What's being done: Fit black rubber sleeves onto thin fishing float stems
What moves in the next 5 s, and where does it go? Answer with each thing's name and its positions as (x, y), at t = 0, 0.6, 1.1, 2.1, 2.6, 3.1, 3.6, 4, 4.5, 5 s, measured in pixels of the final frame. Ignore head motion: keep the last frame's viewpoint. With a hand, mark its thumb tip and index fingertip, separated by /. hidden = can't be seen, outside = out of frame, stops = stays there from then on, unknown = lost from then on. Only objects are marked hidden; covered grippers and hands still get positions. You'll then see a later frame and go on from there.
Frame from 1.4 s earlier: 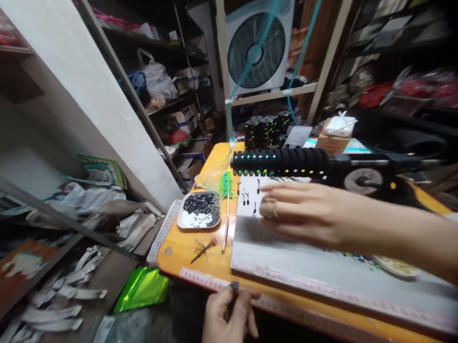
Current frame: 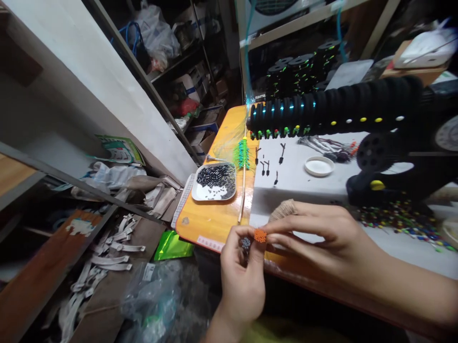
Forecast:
bundle of grey rubber stoppers on wire loops: (245, 245) (225, 250) (222, 263) (232, 250) (194, 252) (201, 219) (197, 228) (265, 228) (245, 230) (234, 234)
bundle of orange rubber stoppers on wire loops: (260, 236) (239, 244) (238, 254) (245, 247) (205, 251) (209, 224) (217, 216) stops
left hand: (258, 234)/(260, 239) (249, 242)/(254, 252) (243, 246)/(250, 256) (254, 243)/(260, 252) (224, 245)/(230, 259) (214, 222)/(202, 206) (209, 221)/(221, 221) (271, 230)/(281, 240) (258, 235)/(264, 245) (249, 234)/(255, 250)
right hand: (272, 235)/(261, 239) (272, 251)/(264, 248) (269, 252)/(259, 245) (272, 245)/(267, 246) (278, 240)/(278, 245) (276, 227)/(270, 236) (276, 221)/(275, 232) (277, 224)/(269, 229) (279, 229)/(274, 238) (278, 220)/(276, 233)

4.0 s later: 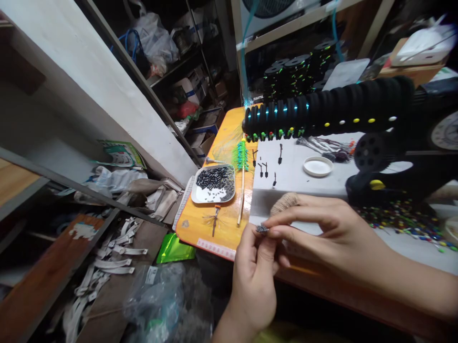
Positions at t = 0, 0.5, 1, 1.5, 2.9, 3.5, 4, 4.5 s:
bundle of grey rubber stoppers on wire loops: (261, 231) (243, 233) (231, 237) (222, 253) (210, 183) (228, 217) stops
left hand: (268, 232)/(278, 242) (254, 238)/(262, 247) (245, 237)/(251, 253) (243, 244)/(249, 252) (221, 187)/(220, 188) (269, 230)/(251, 239) stops
right hand: (272, 227)/(265, 231) (275, 231)/(270, 240) (273, 222)/(272, 235) (271, 251)/(267, 248) (276, 223)/(270, 232) (278, 230)/(276, 238) (277, 233)/(274, 238) (277, 234)/(273, 239)

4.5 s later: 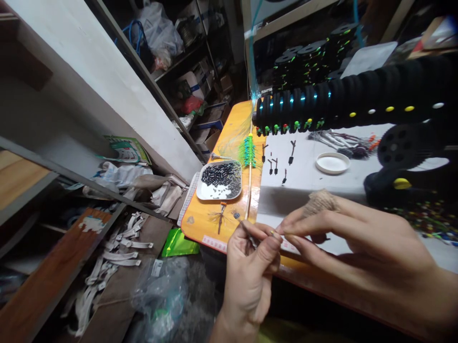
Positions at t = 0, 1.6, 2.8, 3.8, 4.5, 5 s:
bundle of grey rubber stoppers on wire loops: (238, 217) (234, 252) (220, 268) (271, 234) (235, 232) (238, 230)
small black rubber sleeve: (278, 233) (284, 240) (301, 209) hidden hidden hidden
left hand: (282, 233)/(261, 240) (288, 244)/(280, 247) (249, 269)/(251, 268) (280, 240)/(273, 231) (249, 236)/(256, 248) (252, 232)/(258, 245)
right hand: (291, 236)/(286, 241) (282, 233)/(287, 252) (306, 268)/(285, 274) (285, 229)/(277, 236) (281, 245)/(278, 244) (282, 247)/(277, 245)

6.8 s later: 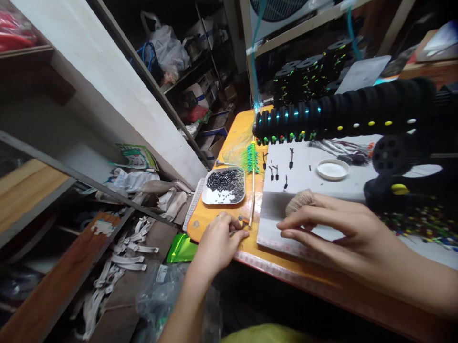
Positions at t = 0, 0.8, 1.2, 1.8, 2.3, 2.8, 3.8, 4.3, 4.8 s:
bundle of grey rubber stoppers on wire loops: (233, 227) (256, 245) (252, 239) (256, 244) (235, 241) (249, 244) (244, 230) (250, 246) (232, 255)
bundle of orange rubber stoppers on wire loops: (243, 221) (275, 235) (268, 230) (272, 238) (245, 236) (263, 239) (255, 232) (268, 240) (251, 248)
left hand: (244, 230)/(242, 232) (274, 238)/(271, 246) (282, 238)/(266, 227) (275, 241)/(276, 245) (254, 240)/(261, 244) (273, 245)/(271, 239) (269, 235)/(268, 233) (274, 240)/(270, 249) (256, 241)/(259, 251)
right hand: (287, 229)/(284, 238) (281, 231)/(279, 239) (283, 232)/(275, 236) (285, 235)/(288, 247) (282, 240)/(279, 246) (282, 241)/(280, 250) (286, 271)/(274, 275) (283, 236)/(275, 242) (285, 243)/(275, 250)

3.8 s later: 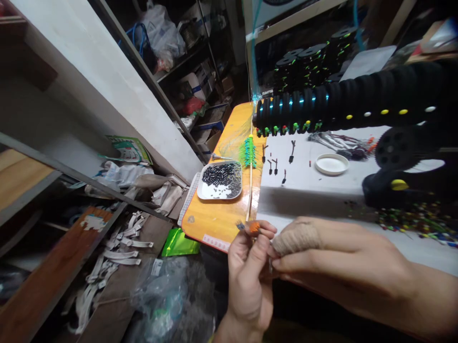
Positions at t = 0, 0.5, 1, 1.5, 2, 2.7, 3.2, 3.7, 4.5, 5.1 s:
bundle of grey rubber stoppers on wire loops: (240, 227) (247, 243) (228, 253) (236, 257) (222, 252) (212, 278) (219, 221) (222, 221) (244, 236) (236, 249)
bundle of orange rubber stoppers on wire loops: (253, 229) (267, 238) (249, 246) (256, 250) (239, 254) (234, 283) (227, 224) (235, 214) stops
left hand: (268, 232)/(266, 229) (273, 237)/(268, 246) (254, 238)/(257, 248) (255, 241)/(262, 249) (251, 248)/(259, 255) (247, 276)/(255, 281) (223, 223)/(226, 216) (227, 224)/(234, 226) (257, 237)/(269, 246) (245, 245)/(255, 254)
right hand: (285, 270)/(272, 274) (283, 233)/(274, 239) (284, 241)/(274, 247) (279, 251)/(271, 250) (290, 247)/(285, 261) (295, 261)/(278, 264) (293, 222)/(289, 232) (284, 223)/(283, 234) (285, 234)/(284, 247) (285, 249)/(279, 257)

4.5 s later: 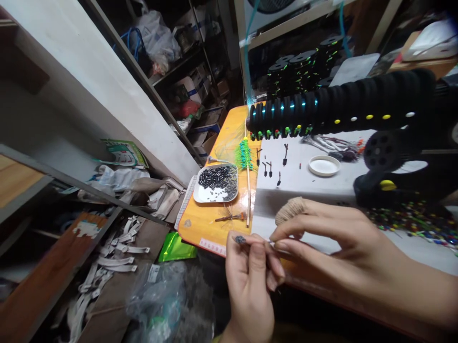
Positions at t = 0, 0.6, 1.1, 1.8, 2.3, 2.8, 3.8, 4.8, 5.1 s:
bundle of grey rubber stoppers on wire loops: (240, 240) (232, 253) (250, 264) (208, 281) hidden hidden (251, 246) (242, 244) (237, 243)
left hand: (254, 241)/(265, 250) (241, 249)/(251, 258) (251, 256)/(262, 260) (229, 270)/(236, 271) (230, 307)/(232, 310) unknown
right hand: (280, 237)/(279, 250) (280, 252)/(275, 260) (276, 244)/(276, 259) (285, 249)/(276, 252) (295, 291)/(262, 284) (291, 234)/(283, 243) (282, 236)/(279, 250) (279, 257)/(273, 244) (275, 254)/(272, 244)

